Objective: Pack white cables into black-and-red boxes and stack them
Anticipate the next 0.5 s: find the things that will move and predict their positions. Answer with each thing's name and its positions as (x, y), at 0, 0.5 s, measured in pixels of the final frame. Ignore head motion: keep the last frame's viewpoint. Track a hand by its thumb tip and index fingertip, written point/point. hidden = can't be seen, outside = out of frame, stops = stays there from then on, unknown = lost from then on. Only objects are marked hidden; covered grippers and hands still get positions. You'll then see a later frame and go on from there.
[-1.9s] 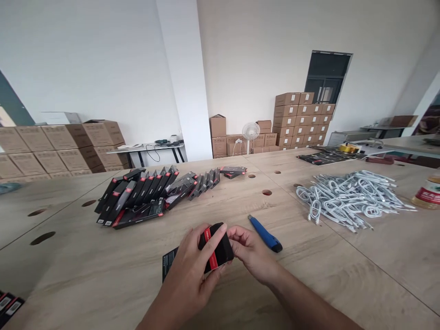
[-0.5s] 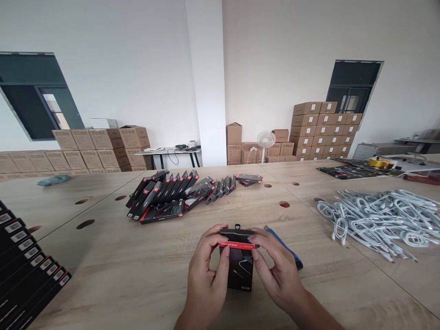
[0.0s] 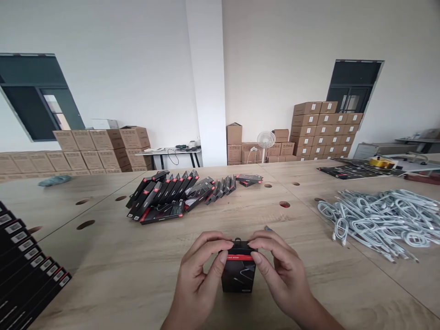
right hand: (256, 254)/(249, 249) (256, 259)/(247, 258)

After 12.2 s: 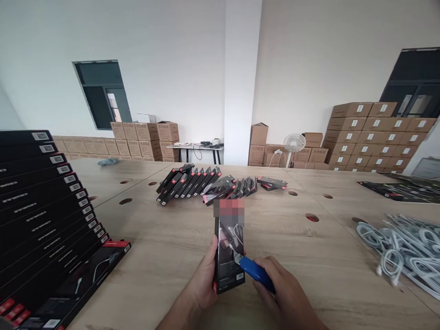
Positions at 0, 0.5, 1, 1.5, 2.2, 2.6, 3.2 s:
black-and-red cable box: (230, 246) (230, 247) (231, 250) (234, 251) (233, 252) (246, 267) (237, 252)
blue utility knife: (254, 271) (254, 273) (252, 272) (260, 270) (258, 273) (266, 265) (270, 257)
clear plastic wrap: (230, 246) (230, 247) (231, 246) (234, 251) (233, 252) (244, 265) (237, 252)
left hand: (217, 235)/(242, 248) (217, 235)/(241, 247) (221, 237)/(244, 252) (222, 234)/(243, 252) (224, 238)/(246, 253) (234, 239)/(253, 266) (226, 236)/(250, 250)
right hand: (259, 279)/(250, 265) (258, 282)/(249, 269) (257, 278)/(250, 263) (265, 276)/(257, 265) (263, 278)/(255, 268) (267, 271)/(262, 257) (271, 267)/(269, 253)

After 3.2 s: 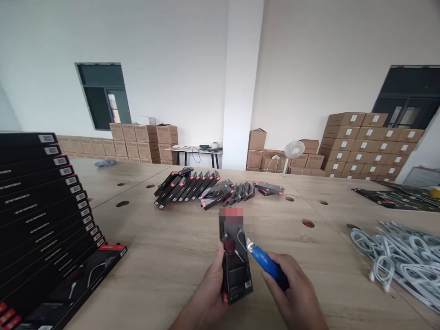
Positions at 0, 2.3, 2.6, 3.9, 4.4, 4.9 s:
black-and-red cable box: (235, 257) (254, 275) (245, 271) hidden (215, 284) (214, 262)
blue utility knife: (267, 263) (307, 279) stops
clear plastic wrap: (235, 257) (281, 261) (292, 296) hidden hidden hidden
left hand: (224, 241)/(248, 255) (248, 281)/(264, 279) (251, 260)/(251, 253) unknown
right hand: (268, 272)/(266, 258) (307, 239)/(314, 258) (279, 254)/(282, 264) unknown

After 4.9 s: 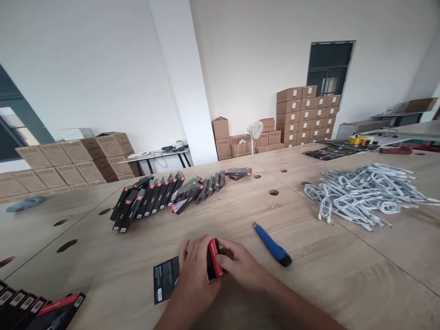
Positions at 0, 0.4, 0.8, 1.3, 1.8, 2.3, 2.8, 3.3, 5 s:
black-and-red cable box: (187, 270) (193, 269) (198, 269) (198, 269) (199, 265) (197, 267) (199, 267) (203, 266) (198, 266)
left hand: (211, 269)/(217, 240) (225, 276)/(228, 250) (227, 282)/(234, 251) (226, 282)/(235, 250) (226, 275)/(229, 245) (226, 277)/(233, 247) (227, 278)/(236, 249) (226, 273)/(231, 245) (226, 266)/(224, 249)
right hand: (214, 259)/(204, 247) (225, 274)/(210, 259) (230, 271)/(215, 256) (229, 274)/(214, 257) (235, 267)/(224, 257) (231, 272)/(215, 258) (233, 270)/(220, 259) (237, 260)/(227, 256) (386, 252)/(371, 251)

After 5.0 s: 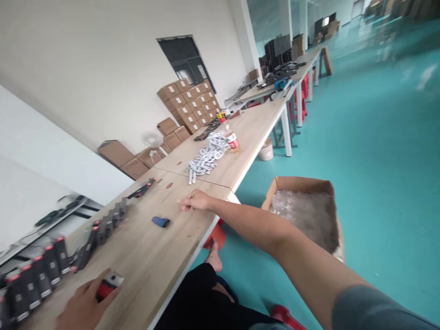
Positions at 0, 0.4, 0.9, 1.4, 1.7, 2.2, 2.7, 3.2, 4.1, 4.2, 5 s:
black-and-red cable box: (93, 301) (89, 306) (87, 318) outside outside outside outside outside outside outside outside
coiled white cable: hidden hidden hidden (120, 280) (123, 282) (150, 211) (110, 270) (96, 293) (112, 259) (130, 233) (153, 213)
left hand: (109, 280)/(114, 270) (117, 279)/(116, 259) (113, 288)/(112, 268) (106, 310)/(108, 277) (114, 307)/(117, 277) (112, 308)/(115, 280) (102, 288)/(106, 277) (111, 286)/(114, 287) (114, 284)/(117, 276) (122, 286)/(122, 279) (114, 283)/(102, 275)
right hand: (176, 202)/(180, 204) (119, 268)/(110, 273) (121, 276)/(110, 283) (131, 259)/(134, 252) (136, 265)/(136, 269) (155, 208)/(165, 206) (125, 252)/(134, 250) (118, 276)/(115, 280) (127, 242)/(138, 242) (141, 221)/(152, 220) (143, 253)/(136, 249)

